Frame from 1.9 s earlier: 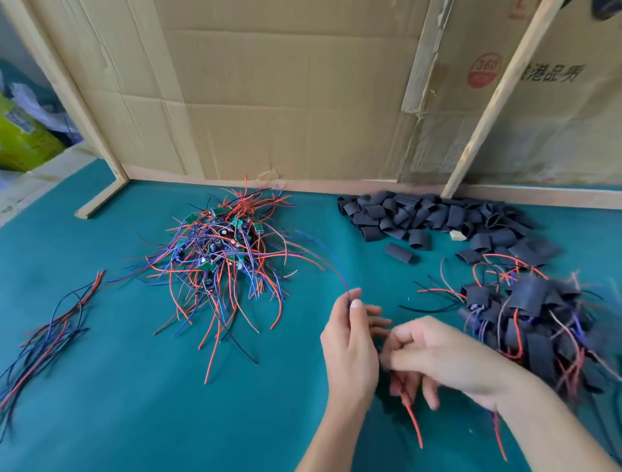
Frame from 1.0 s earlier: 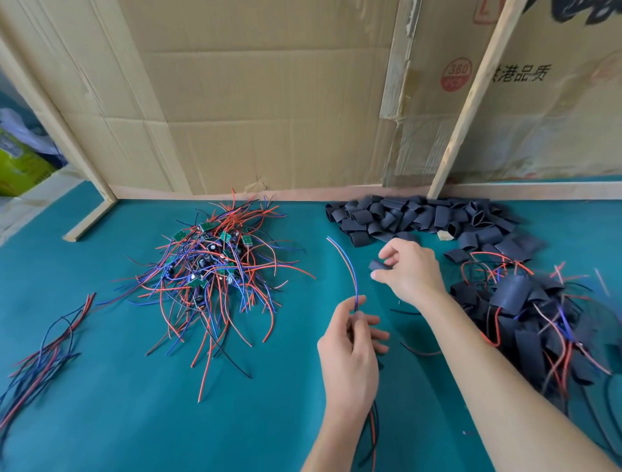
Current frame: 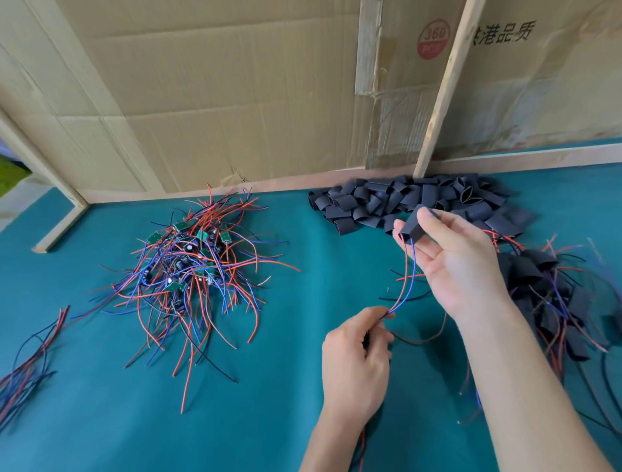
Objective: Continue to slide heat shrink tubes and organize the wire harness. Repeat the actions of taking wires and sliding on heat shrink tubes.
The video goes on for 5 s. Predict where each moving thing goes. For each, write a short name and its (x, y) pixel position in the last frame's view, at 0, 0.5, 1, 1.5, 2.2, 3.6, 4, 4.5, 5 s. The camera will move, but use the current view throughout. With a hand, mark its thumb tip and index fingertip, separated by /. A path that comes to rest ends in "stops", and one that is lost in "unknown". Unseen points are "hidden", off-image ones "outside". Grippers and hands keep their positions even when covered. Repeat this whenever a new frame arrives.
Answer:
small circuit board with wires: (370, 331) (361, 329) (352, 325) (359, 305) (356, 310) hidden hidden hidden hidden
black heat shrink tube: (415, 226) (400, 248) (368, 286) (368, 280) (356, 299) hidden hidden hidden hidden
small circuit board with wires: hidden hidden hidden hidden hidden (223, 274) (305, 294) (330, 310) (330, 314)
left hand: (377, 331)/(397, 320) (370, 322)/(389, 316) (362, 313)/(358, 302) (357, 310)/(359, 316) (351, 312)/(347, 313) (335, 322)/(340, 314) (308, 304)/(329, 306) (334, 311)/(336, 302) (324, 318)/(338, 311)
right hand: (419, 213)/(421, 220) (398, 240)/(402, 233) (364, 280)/(363, 268) (363, 270)/(370, 268) (348, 290)/(358, 291) (272, 271)/(279, 274) (353, 314)/(348, 319) (393, 286)/(391, 288) (387, 232)/(389, 221)

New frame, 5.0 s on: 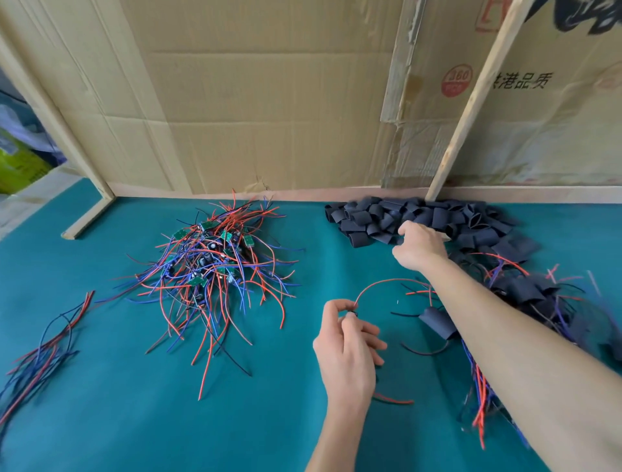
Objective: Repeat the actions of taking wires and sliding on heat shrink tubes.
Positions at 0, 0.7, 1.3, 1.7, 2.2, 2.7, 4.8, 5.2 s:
small circuit board with wires: (350, 315) (345, 318) (349, 315) (367, 315) (375, 318) (378, 318) hidden hidden
black heat shrink tube: (400, 240) (445, 260) (426, 274) (393, 284) (388, 298) (387, 302) hidden hidden
small circuit board with wires: hidden hidden hidden hidden hidden hidden (278, 256) (339, 292)
left hand: (344, 319)/(358, 313) (341, 306)/(355, 315) (345, 303)/(359, 312) (375, 315)/(377, 307) (378, 321)/(372, 317) (369, 324)/(371, 314) (372, 323)/(380, 321) (339, 302)/(357, 304)
right hand: (402, 247)/(404, 237) (446, 254)/(460, 247) (432, 267)/(444, 264) (397, 279)/(401, 267) (378, 294)/(393, 279) (378, 299)/(389, 288) (321, 239)/(321, 247) (379, 334)/(385, 340)

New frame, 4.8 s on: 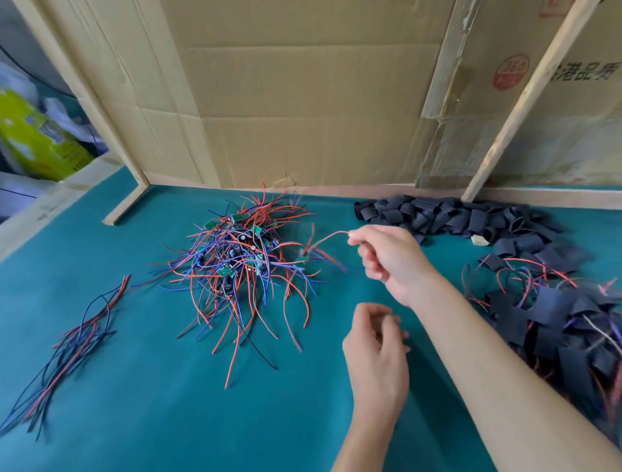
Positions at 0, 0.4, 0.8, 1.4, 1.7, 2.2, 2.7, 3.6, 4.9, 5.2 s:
small circuit board with wires: (306, 251) (370, 292) (389, 315) (388, 325) (388, 321) (387, 319) (392, 319) (388, 329) (408, 318) (403, 312)
black heat shrink tube: (416, 237) (416, 237) (416, 237) (423, 238) (427, 239) (404, 286) (406, 298) (500, 266) (439, 291) (424, 299)
left hand: (399, 326)/(408, 325) (368, 303)/(386, 306) (386, 315)/(392, 312) (399, 330)/(396, 312) (395, 328)/(390, 306) (396, 319)/(393, 299) (391, 321)/(404, 306) (395, 330)/(416, 311) (405, 322)/(409, 317) (399, 318)/(399, 311)
right hand: (351, 237)/(351, 245) (413, 339)/(418, 346) (435, 415)/(435, 413) (411, 249)/(406, 234) (437, 243)/(431, 237) (410, 311)/(409, 306) (406, 313)/(402, 290) (502, 262)/(520, 257) (438, 281)/(450, 282) (423, 287)/(431, 289)

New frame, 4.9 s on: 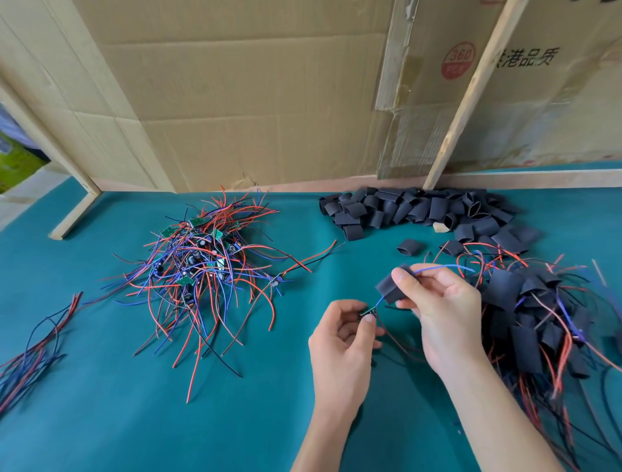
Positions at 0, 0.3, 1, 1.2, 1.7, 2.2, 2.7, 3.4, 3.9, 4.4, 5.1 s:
small circuit board with wires: (367, 313) (362, 308) (351, 306) (340, 303) (322, 304) (303, 316) (295, 314) (299, 311) (295, 312) (298, 314) (324, 322)
black heat shrink tube: (395, 284) (379, 294) (398, 280) (402, 281) (368, 300) (350, 320) (379, 299) (395, 300) (393, 304) (378, 292) (379, 282)
left hand: (366, 318)/(368, 313) (359, 314)/(358, 308) (339, 309)/(349, 313) (330, 307)/(339, 313) (332, 319)/(326, 300) (320, 315)/(322, 301) (308, 308)/(310, 305) (304, 308)/(306, 305) (301, 309)/(303, 305) (309, 308)/(310, 308) (339, 313)/(345, 314)
right hand: (395, 274)/(406, 274) (381, 281)/(388, 283) (407, 266)/(408, 270) (412, 268)/(415, 271) (370, 292)/(382, 296) (351, 306)/(366, 309) (384, 289)/(396, 294) (401, 294)/(410, 291) (399, 301)/(407, 293) (385, 290)/(395, 284) (385, 281)/(396, 273)

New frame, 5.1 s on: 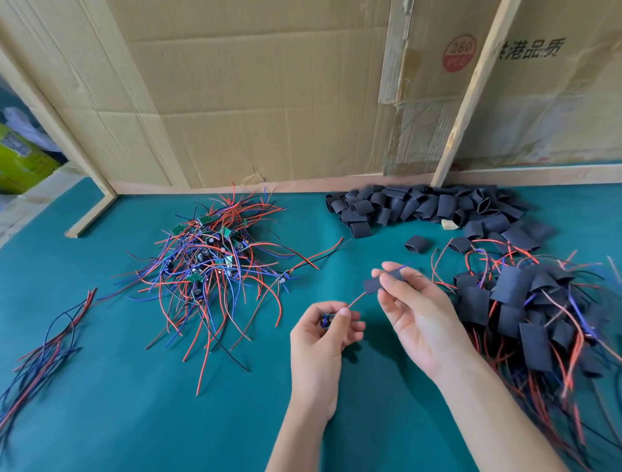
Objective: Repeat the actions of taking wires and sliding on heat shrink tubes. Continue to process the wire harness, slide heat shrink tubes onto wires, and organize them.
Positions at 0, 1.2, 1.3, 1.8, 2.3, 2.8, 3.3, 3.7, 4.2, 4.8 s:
small circuit board with wires: (328, 320) (384, 314) (389, 316) (394, 317) (386, 312) hidden hidden hidden hidden hidden
black heat shrink tube: (382, 281) (391, 301) (395, 301) (399, 302) (389, 302) hidden hidden hidden hidden hidden
small circuit board with wires: (284, 277) (284, 277) (284, 277) (284, 277) (284, 277) (284, 277) (283, 281) (361, 268) (352, 310) (350, 313)
black heat shrink tube: (417, 244) (417, 244) (417, 244) (417, 244) (417, 244) (417, 244) (417, 244) (411, 247) (404, 249) (395, 253)
left hand: (343, 311)/(348, 313) (385, 324)/(397, 290) (392, 325)/(406, 303) (392, 323)/(400, 311) (381, 319)/(385, 316) (380, 326)/(389, 320) (372, 329)/(371, 335) (356, 310)/(375, 314) (367, 311)/(372, 315) (365, 313)/(379, 324)
right hand: (388, 279)/(399, 272) (380, 282)/(393, 295) (380, 281)/(394, 297) (381, 283)/(399, 302) (372, 283)/(383, 299) (600, 214)/outside (284, 290)/(274, 279) (369, 281)/(348, 275) (397, 269)/(380, 260) (401, 261)/(386, 257)

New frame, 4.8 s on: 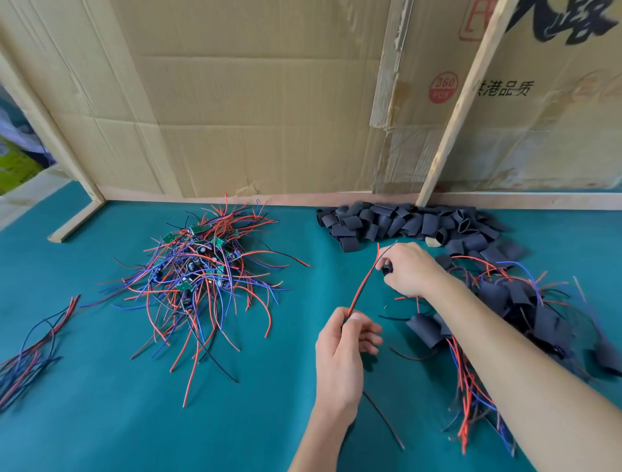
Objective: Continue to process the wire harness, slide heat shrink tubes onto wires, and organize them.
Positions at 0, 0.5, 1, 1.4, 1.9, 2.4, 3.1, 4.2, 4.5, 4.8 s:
black heat shrink tube: (386, 266) (389, 239) (399, 245) (422, 252) (434, 254) (438, 253) (429, 253) (432, 253) (435, 252) (414, 266)
left hand: (360, 323)/(372, 333) (359, 322)/(374, 333) (360, 321)/(376, 334) (360, 316)/(377, 331) (360, 314)/(379, 329) (361, 314)/(380, 328) (367, 322)/(383, 332) (368, 337)/(386, 342) stops
right hand: (391, 274)/(377, 270) (391, 233)/(392, 236) (405, 238)/(407, 241) (433, 245)/(425, 244) (446, 250)/(445, 247) (450, 247)/(451, 240) (445, 245)/(448, 246) (445, 246)/(444, 247) (446, 245)/(446, 248) (420, 257)/(423, 253)

